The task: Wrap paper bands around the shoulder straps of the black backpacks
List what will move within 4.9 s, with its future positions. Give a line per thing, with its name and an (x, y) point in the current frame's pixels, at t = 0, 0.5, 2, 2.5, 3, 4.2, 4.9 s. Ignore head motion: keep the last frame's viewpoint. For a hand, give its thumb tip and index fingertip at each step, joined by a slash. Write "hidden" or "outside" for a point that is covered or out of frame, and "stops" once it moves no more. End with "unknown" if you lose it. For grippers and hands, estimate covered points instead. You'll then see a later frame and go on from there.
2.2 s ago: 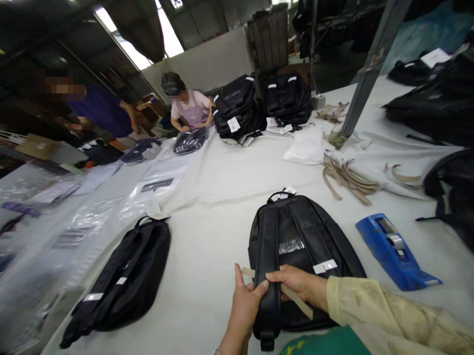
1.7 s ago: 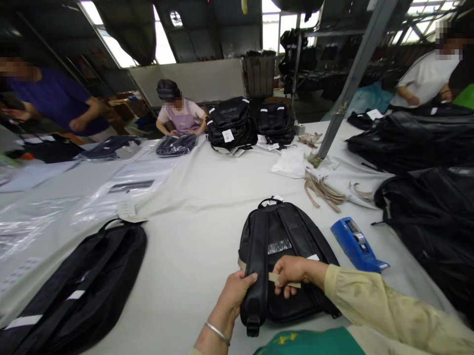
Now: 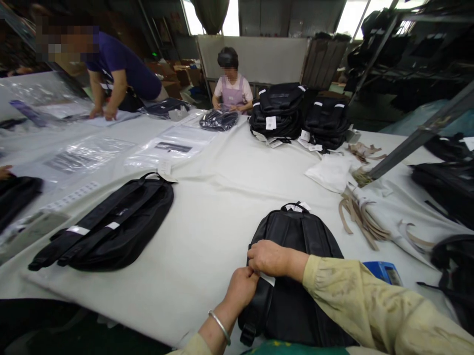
white paper band: (267, 278) (265, 276) hidden hidden hidden (267, 274) (265, 268)
piece of clear tape: hidden hidden (428, 339) (358, 309) (294, 282) (276, 280) (272, 272)
right hand: (256, 269)/(259, 270) (264, 277)/(259, 274) (434, 342)/(435, 348) unknown

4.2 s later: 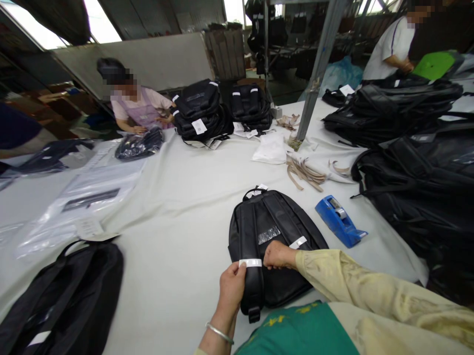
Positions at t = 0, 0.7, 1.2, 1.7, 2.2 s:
white paper band: (250, 262) (247, 259) (249, 264) (261, 259) (267, 260)
left hand: (246, 262)/(249, 264) (248, 259)/(249, 261) (260, 289)/(267, 302) (276, 282)/(286, 297) (274, 304)/(279, 321)
right hand: (263, 266)/(266, 267) (252, 259)/(263, 264) (251, 262)/(260, 266) (259, 267)/(257, 267) (303, 233)/(302, 232)

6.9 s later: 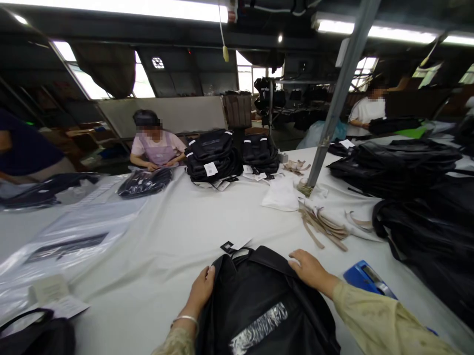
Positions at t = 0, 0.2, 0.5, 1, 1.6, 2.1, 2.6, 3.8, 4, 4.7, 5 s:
black backpack: (263, 311) (262, 301) (260, 302) (264, 296) (265, 288) (269, 288) (268, 294) (273, 315) (272, 322) (271, 345) (274, 343)
right hand: (291, 264)/(289, 262) (268, 253)/(269, 250) (273, 267)/(279, 269) (259, 266)/(258, 257) (266, 261)/(266, 253) (269, 261)/(261, 257) (262, 265)/(264, 261) (261, 276)/(254, 260) (279, 347)/(267, 306) outside outside

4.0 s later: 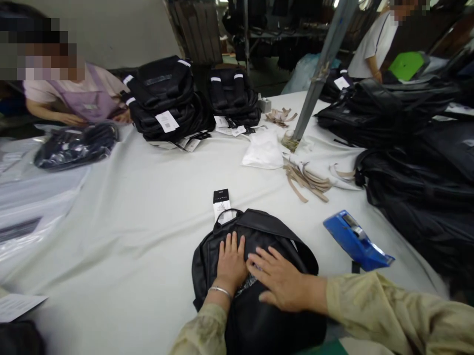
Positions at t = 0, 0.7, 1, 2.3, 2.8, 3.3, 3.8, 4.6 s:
black backpack: (256, 276) (256, 293) (258, 292) (267, 290) (264, 300) (264, 292) stops
left hand: (252, 256)/(243, 237) outside/(276, 346) outside/(274, 340) outside/(269, 332) outside/(268, 339) outside/(272, 350) outside/(271, 354) (268, 344)/(272, 336)
right hand: (263, 299)/(251, 267) outside/(281, 322) outside/(301, 334) (306, 354)/(299, 349) (317, 340)/(307, 345) (317, 347)/(308, 346) (294, 354)/(285, 339) (298, 349)/(286, 327)

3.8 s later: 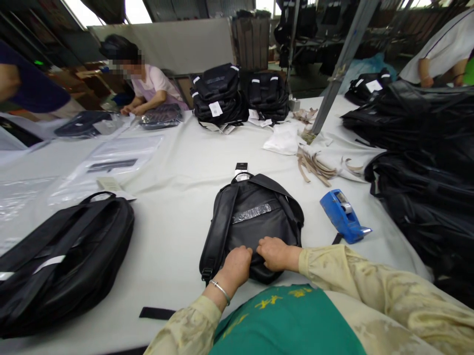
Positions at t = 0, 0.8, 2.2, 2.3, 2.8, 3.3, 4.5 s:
left hand: (245, 261)/(250, 259) (249, 249)/(253, 249) (239, 255)/(241, 243) (239, 255)/(242, 243) (232, 248)/(241, 246) (234, 255)/(249, 244) (253, 261)/(272, 248)
right hand: (265, 264)/(261, 256) (267, 254)/(263, 242) (255, 246)/(253, 243) (254, 245)/(252, 242) (279, 238)/(274, 236) (289, 238)/(276, 236) (280, 267)/(273, 259)

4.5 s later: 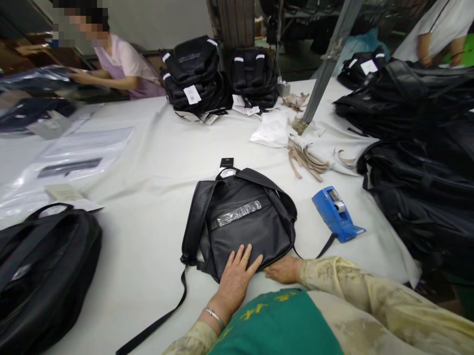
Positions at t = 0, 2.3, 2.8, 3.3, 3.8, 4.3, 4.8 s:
black backpack: (241, 222) (230, 238) (263, 186) (253, 209) (236, 252) (243, 247) (243, 248)
right hand: (271, 275)/(264, 265) (292, 223)/(290, 224) (264, 226)/(267, 215) (284, 235)/(274, 239) (275, 235)/(272, 236) (269, 219)/(266, 219) (263, 213)/(260, 213)

